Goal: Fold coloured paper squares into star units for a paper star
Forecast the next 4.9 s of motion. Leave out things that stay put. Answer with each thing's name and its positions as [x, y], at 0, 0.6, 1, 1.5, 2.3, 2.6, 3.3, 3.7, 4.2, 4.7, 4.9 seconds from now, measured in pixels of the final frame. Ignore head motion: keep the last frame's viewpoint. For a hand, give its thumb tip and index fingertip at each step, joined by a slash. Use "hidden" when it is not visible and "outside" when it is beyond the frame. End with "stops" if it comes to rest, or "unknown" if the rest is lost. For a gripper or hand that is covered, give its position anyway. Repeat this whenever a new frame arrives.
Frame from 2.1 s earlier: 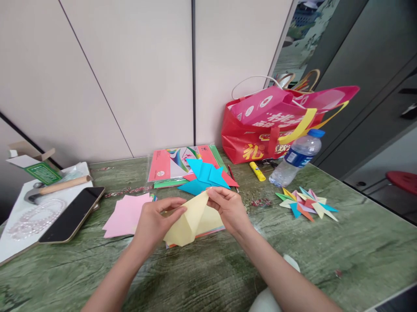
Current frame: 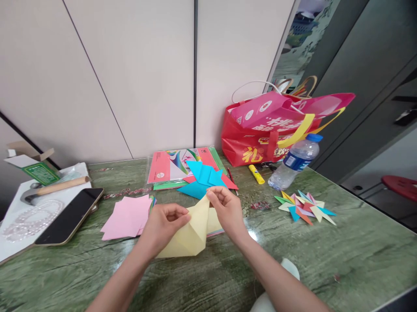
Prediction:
pale yellow folded paper unit: [190, 231] [191, 223] [185, 218] [178, 214] [186, 224] [187, 223] [193, 231] [193, 231] [194, 230] [193, 248] [175, 231]
left hand: [195, 216]/[192, 220] [191, 211]/[190, 215] [184, 205]/[182, 207] [178, 202]/[174, 201] [187, 207]/[184, 207] [188, 207]/[185, 207] [194, 214]/[191, 214] [196, 214]/[193, 214] [196, 217]/[194, 207] [192, 211]/[188, 218] [175, 200]/[172, 203]
right hand: [208, 192]/[207, 194] [198, 205]/[203, 209] [193, 210]/[198, 217] [193, 211]/[193, 211] [198, 205]/[199, 206] [199, 203]/[198, 201] [205, 196]/[206, 200] [206, 194]/[205, 199] [199, 203]/[203, 206] [195, 220]/[198, 223] [197, 219]/[199, 222]

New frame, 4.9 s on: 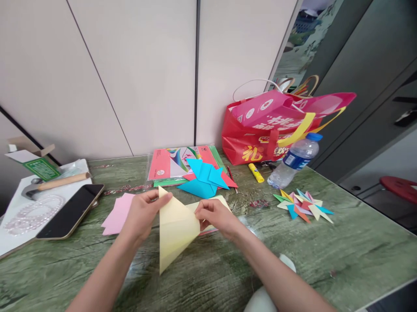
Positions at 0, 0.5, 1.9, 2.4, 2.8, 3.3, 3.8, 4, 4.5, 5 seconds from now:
pale yellow folded paper unit: [175, 227] [178, 229] [212, 172] stops
pale yellow paper sheet: [197, 213] [197, 213] [193, 222] [192, 221] [190, 220] [186, 205] [185, 207] [190, 210] [200, 235] [204, 241]
left hand: [175, 196]/[172, 199] [175, 194]/[173, 198] [171, 240]/[183, 220] [171, 241]/[179, 225] [177, 220]/[179, 227] [185, 202]/[176, 189] [186, 201]/[179, 190] [188, 204]/[184, 191] [191, 203]/[192, 196] [192, 202]/[189, 201]
right hand: [197, 216]/[198, 218] [190, 216]/[189, 218] [195, 236]/[187, 213] [196, 240]/[187, 219] [195, 224]/[191, 229] [196, 208]/[189, 210] [184, 222]/[191, 213] [187, 218]/[194, 199] [186, 218]/[190, 202] [190, 212]/[191, 205]

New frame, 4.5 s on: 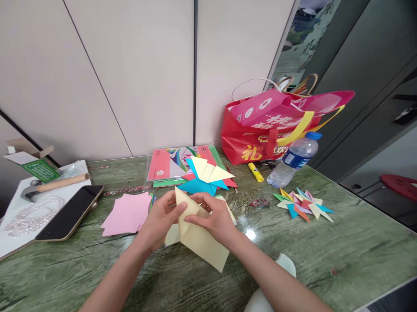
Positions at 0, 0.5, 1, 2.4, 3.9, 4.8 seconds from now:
pale yellow paper sheet: [199, 234] [203, 240] [206, 240] [207, 235] stops
left hand: [189, 202]/[191, 196] [191, 202]/[188, 201] [185, 204]/[182, 194] [181, 199]/[181, 197] [178, 199]/[177, 197] [187, 204]/[186, 205]
right hand: [185, 217]/[189, 201] [188, 212]/[190, 205] [189, 219]/[191, 208] [194, 216]/[194, 211] stops

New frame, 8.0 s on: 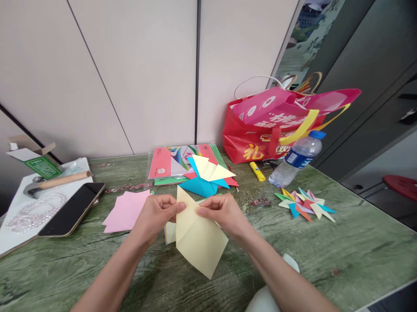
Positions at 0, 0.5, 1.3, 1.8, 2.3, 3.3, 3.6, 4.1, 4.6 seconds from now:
pale yellow paper sheet: [199, 234] [200, 238] [200, 239] [200, 242] [204, 231] [187, 199] [177, 192] [180, 187] [187, 205]
left hand: [190, 207]/[183, 213] [185, 202]/[184, 202] [186, 206]/[182, 210] [182, 197]/[179, 208] [183, 192]/[190, 205] [174, 190]/[178, 194] [162, 183]/[163, 187] [172, 191]/[174, 182] [171, 198]/[171, 181]
right hand: [197, 211]/[197, 211] [196, 215]/[196, 217] [194, 216]/[195, 217] [193, 219]/[194, 221] [199, 208]/[199, 210] [202, 199]/[201, 188] [205, 211]/[194, 198] [203, 203]/[206, 199] [200, 206]/[207, 186]

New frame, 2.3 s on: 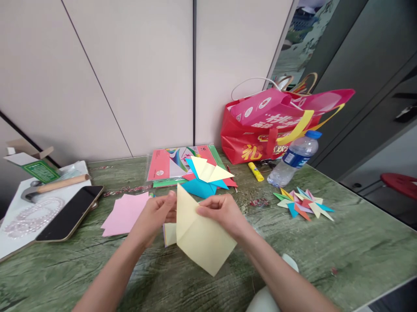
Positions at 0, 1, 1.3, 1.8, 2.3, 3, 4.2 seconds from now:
pale yellow paper sheet: [202, 232] [185, 200] [175, 194] [178, 189] [185, 206] [187, 232] [192, 231]
left hand: [181, 194]/[188, 207] [172, 191]/[176, 196] [159, 185]/[161, 188] [170, 193]/[172, 184] [169, 200]/[169, 183] [192, 217]/[190, 222] [199, 217]/[195, 222]
right hand: [197, 210]/[198, 211] [200, 201]/[199, 189] [203, 213]/[192, 199] [200, 204]/[204, 201] [198, 207]/[205, 187] [196, 206]/[197, 197] [198, 205]/[198, 198]

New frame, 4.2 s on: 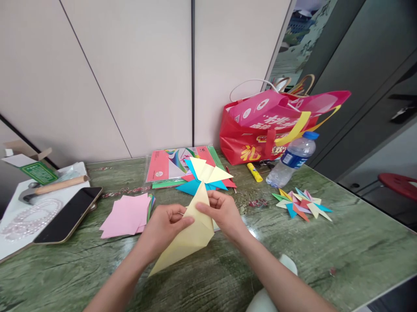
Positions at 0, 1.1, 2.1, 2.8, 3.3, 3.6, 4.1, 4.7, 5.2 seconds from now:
pale yellow paper sheet: [191, 231] [190, 234] [190, 237] [189, 238] [189, 240] [189, 238] [189, 237] [190, 241] [189, 237]
left hand: [198, 217]/[194, 222] [199, 218]/[189, 233] stops
right hand: [197, 205]/[197, 199] [205, 194]/[203, 193] [205, 197]/[208, 191] [207, 196]/[207, 191] [208, 197]/[210, 190] [209, 193]/[209, 189] [211, 191]/[211, 188] [209, 190]/[211, 191] [210, 191]/[210, 181]

